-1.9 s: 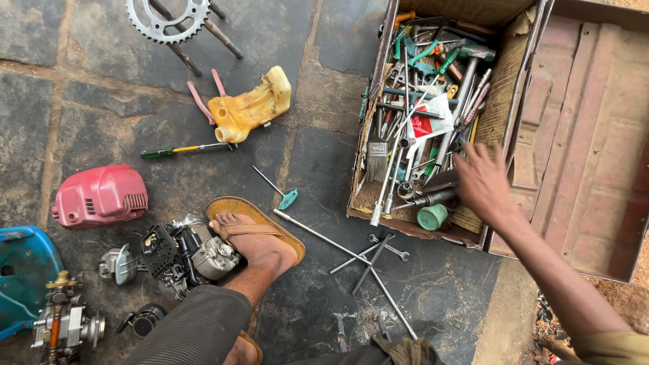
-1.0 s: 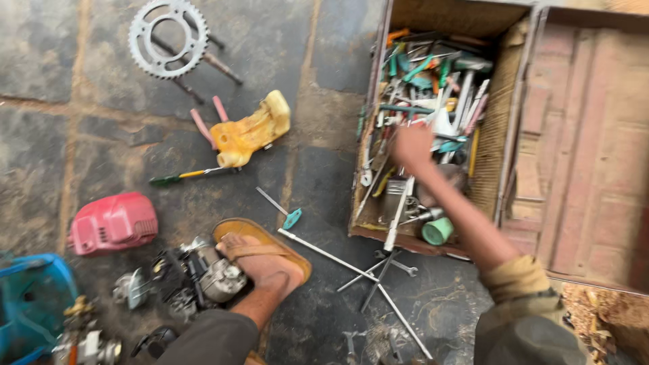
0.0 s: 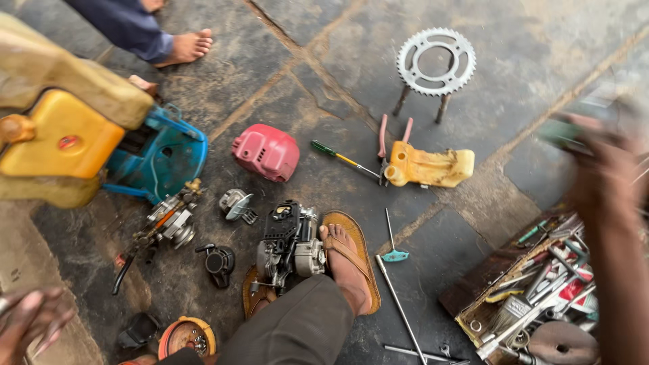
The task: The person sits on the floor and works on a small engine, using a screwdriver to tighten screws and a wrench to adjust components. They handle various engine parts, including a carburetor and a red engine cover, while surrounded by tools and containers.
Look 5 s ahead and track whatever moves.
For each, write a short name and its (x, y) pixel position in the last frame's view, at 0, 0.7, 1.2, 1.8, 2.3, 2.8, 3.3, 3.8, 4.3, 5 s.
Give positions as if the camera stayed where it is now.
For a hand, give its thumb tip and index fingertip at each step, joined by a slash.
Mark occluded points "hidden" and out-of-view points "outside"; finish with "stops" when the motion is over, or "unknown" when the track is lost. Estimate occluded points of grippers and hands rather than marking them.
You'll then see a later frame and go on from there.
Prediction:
small metal nut: hidden hidden hidden (102, 319) (268, 251) (283, 246) (286, 244) (288, 242) (288, 240) (292, 235)
left hand: (45, 294)/(64, 288) (124, 356)/(139, 359) (131, 359)/(146, 354) (103, 322)/(120, 296) (214, 291)/(220, 308) (267, 336)/(263, 347) (276, 339)/(275, 343) (287, 338)/(286, 345) stops
right hand: (569, 125)/(575, 109) (93, 45)/(87, 45) (51, 150)/(56, 158) (102, 337)/(85, 324) (272, 253)/(267, 253) (292, 247)/(287, 246) (291, 246)/(290, 244) (295, 238)/(294, 241) (294, 237)/(292, 238) (303, 233)/(298, 237)

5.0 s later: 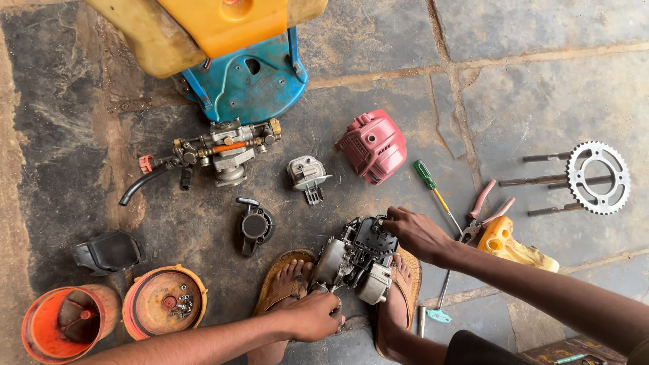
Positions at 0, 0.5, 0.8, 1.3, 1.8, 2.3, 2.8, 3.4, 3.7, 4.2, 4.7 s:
small metal nut: (382, 222) (383, 223) (382, 225) (379, 224) (380, 227) (378, 225) (376, 227) (377, 226) (377, 227) (376, 227) (373, 232)
left hand: (343, 321)/(330, 323) (343, 318)/(330, 314) (345, 321)/(329, 325) (345, 324)/(329, 327) (345, 324)/(328, 329) (345, 324)/(330, 328) (342, 324)/(329, 330) (332, 321)/(338, 315) (350, 320)/(342, 318) (345, 302)/(346, 300) (347, 273)/(350, 272)
right hand: (399, 229)/(388, 228) (397, 228)/(387, 227) (394, 229)/(388, 227) (390, 229)/(391, 225) (381, 228)/(395, 228) (389, 234)/(383, 223) (385, 228)/(387, 220) (388, 230)/(393, 223) (396, 233)/(384, 222) (384, 230)/(393, 228) (357, 283)/(352, 270)

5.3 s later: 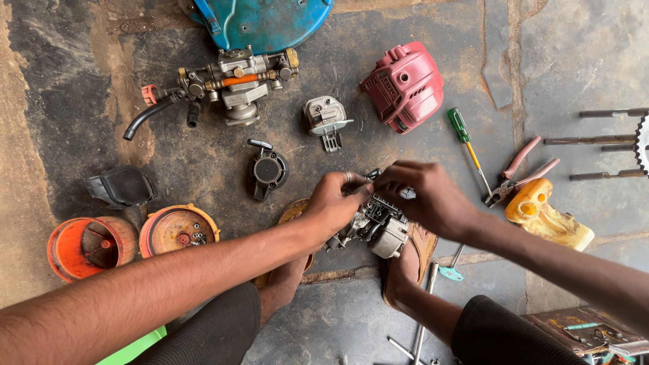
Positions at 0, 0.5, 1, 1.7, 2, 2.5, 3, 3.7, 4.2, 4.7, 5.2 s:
small metal nut: (373, 184) (399, 174) (394, 176) (390, 176) (388, 176) (389, 176) (394, 172) (397, 171) (404, 166) (420, 168) (420, 168)
left hand: (373, 188)/(375, 190) (370, 223)/(366, 227) (374, 226)/(366, 235) (374, 224)/(366, 236) (372, 228)/(362, 241) (371, 228)/(362, 241) (369, 225)/(363, 239) (371, 225)/(365, 240) (370, 222)/(365, 238) (361, 211)/(362, 248) (369, 220)/(365, 247)
right hand: (382, 195)/(378, 185) (405, 184)/(399, 177) (403, 184)/(397, 180) (405, 178)/(387, 183) (404, 179)/(394, 177) (398, 178)/(407, 176) (399, 179)/(408, 174) (401, 174)/(414, 173) (409, 177)/(416, 174) (418, 206)/(417, 206) (399, 213)/(405, 205)

